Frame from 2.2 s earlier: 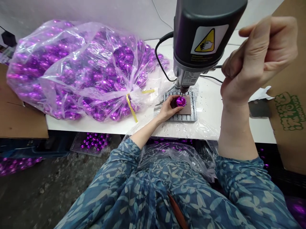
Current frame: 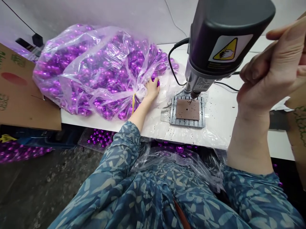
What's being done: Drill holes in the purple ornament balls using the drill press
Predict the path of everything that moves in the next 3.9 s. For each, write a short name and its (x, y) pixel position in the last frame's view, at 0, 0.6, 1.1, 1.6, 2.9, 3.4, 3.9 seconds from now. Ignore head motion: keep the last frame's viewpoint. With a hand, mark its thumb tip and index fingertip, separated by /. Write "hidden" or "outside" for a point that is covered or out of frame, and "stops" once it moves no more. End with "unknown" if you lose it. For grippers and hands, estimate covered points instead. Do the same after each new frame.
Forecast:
purple ornament ball: hidden (179, 100) (186, 104) (189, 107) (188, 107) (196, 129) hidden
purple ornament ball: hidden (159, 90) (159, 90) (159, 90) (159, 90) (159, 90) (167, 90)
right hand: outside/(268, 39) (305, 23)/(265, 43) outside/(265, 45) (295, 41)/(259, 54) (288, 48)/(258, 57) outside/(266, 37) outside/(269, 38)

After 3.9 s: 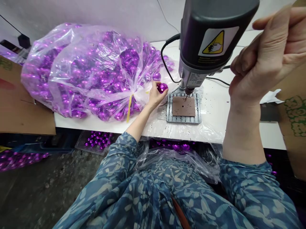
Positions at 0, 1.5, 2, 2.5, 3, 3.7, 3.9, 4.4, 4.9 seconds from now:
drill press feed lever: (227, 67) (224, 72) (223, 75) (227, 69) (227, 67) (228, 68) stops
purple ornament ball: (163, 88) (185, 103) (186, 103) (185, 104) (175, 134) hidden hidden hidden hidden
purple ornament ball: (156, 76) (156, 76) (156, 76) (156, 76) (155, 76) (169, 93) (174, 97) (184, 100) (182, 99)
left hand: (166, 89)/(163, 83) (188, 109)/(184, 99) (189, 109)/(185, 98) (188, 111)/(182, 101) (161, 86)/(162, 84) (169, 88)/(167, 86) (170, 93)/(171, 93) (181, 103)/(177, 96) (181, 102)/(177, 94)
right hand: (289, 5)/(257, 29) (267, 51)/(242, 56) (250, 82)/(231, 79) (281, 25)/(252, 38) (283, 16)/(256, 33) (288, 17)/(252, 36) (288, 18)/(252, 37) (287, 21)/(252, 39) (289, 26)/(248, 42)

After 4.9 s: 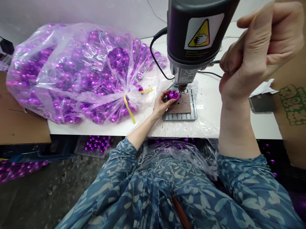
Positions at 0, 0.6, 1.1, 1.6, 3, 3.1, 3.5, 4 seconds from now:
drill press feed lever: (217, 62) (219, 56) (217, 60) (213, 67) (218, 59) stops
purple ornament ball: (174, 96) (179, 99) (179, 100) (179, 100) (159, 145) (159, 145) hidden hidden
purple ornament ball: (140, 88) (140, 88) (140, 88) (140, 88) hidden hidden (135, 85) (162, 92)
left hand: (176, 99)/(171, 91) (181, 105)/(177, 93) (182, 106)/(179, 94) (183, 106)/(179, 95) (152, 89)/(154, 88) (144, 86)/(148, 85) (150, 87)/(148, 84) (158, 83)/(163, 86)
right hand: (277, 7)/(236, 30) outside/(265, 12) outside/(240, 18) (252, 58)/(230, 64) unknown

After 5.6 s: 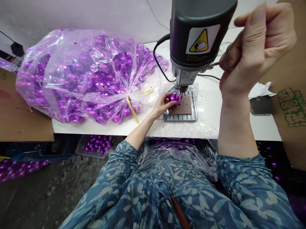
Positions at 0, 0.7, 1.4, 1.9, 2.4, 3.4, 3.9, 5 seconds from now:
drill press feed lever: (216, 64) (216, 64) (212, 69) (212, 72) (214, 66) (218, 62) (215, 62) (217, 64)
purple ornament ball: (175, 99) (181, 101) (181, 101) (181, 101) (181, 101) hidden hidden hidden
purple ornament ball: hidden hidden hidden hidden hidden (136, 79) (163, 96) (182, 100)
left hand: (177, 101)/(173, 94) (184, 107)/(181, 97) (184, 107)/(181, 97) (184, 106)/(181, 97) (184, 107)/(179, 97) (148, 78)/(149, 72) (167, 95)/(166, 94) (185, 106)/(180, 97)
right hand: (269, 1)/(239, 26) (273, 2)/(237, 29) (248, 59)/(227, 63) (239, 78)/(220, 75) (254, 37)/(230, 48) (264, 15)/(239, 31) (266, 5)/(240, 29) (273, 7)/(237, 34)

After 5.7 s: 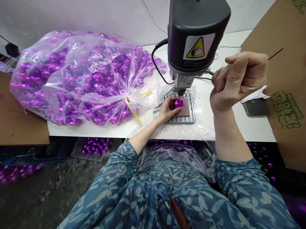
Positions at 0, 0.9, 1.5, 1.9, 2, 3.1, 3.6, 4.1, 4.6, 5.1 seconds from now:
drill press feed lever: (209, 73) (211, 71) (212, 63) (214, 61) (213, 62) (212, 68) (212, 68) (210, 72) (208, 76) (208, 78)
purple ornament ball: (178, 103) (178, 104) (160, 133) (160, 133) (160, 133) hidden hidden hidden hidden hidden
purple ornament ball: hidden hidden hidden hidden (152, 71) (173, 102) (178, 105) stops
left hand: (182, 108)/(177, 100) (183, 108)/(177, 100) (154, 85)/(159, 82) unknown
right hand: (244, 60)/(223, 66) (250, 34)/(228, 47) (260, 1)/(232, 27) outside/(231, 28) outside/(233, 28) (267, 9)/(234, 31) (262, 11)/(232, 33) (248, 44)/(225, 53) (236, 78)/(220, 78) (229, 86)/(216, 82)

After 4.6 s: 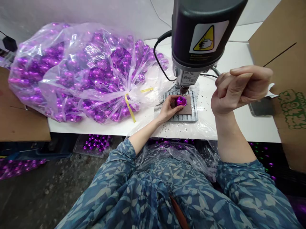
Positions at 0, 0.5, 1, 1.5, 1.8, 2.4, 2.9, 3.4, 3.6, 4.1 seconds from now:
drill press feed lever: (216, 71) (215, 74) (222, 59) (223, 57) (223, 58) (223, 60) (222, 61) (222, 61) (223, 62) (218, 68)
purple ornament ball: (181, 101) (181, 102) (172, 120) (172, 150) hidden hidden hidden hidden hidden hidden
purple ornament ball: hidden hidden hidden hidden (138, 80) (167, 97) (176, 99) (181, 101) stops
left hand: (185, 106)/(179, 98) (186, 106)/(180, 98) (177, 125)/(174, 115) (142, 75)/(145, 74) (146, 82)/(147, 76) (165, 94)/(166, 91) (178, 102)/(176, 93) (185, 107)/(180, 96) stops
right hand: (249, 74)/(229, 74) (240, 82)/(223, 78) outside/(250, 8) outside/(250, 9) outside/(252, 8) outside/(252, 11) outside/(250, 8) outside/(249, 9) outside/(249, 14) (264, 46)/(234, 54)

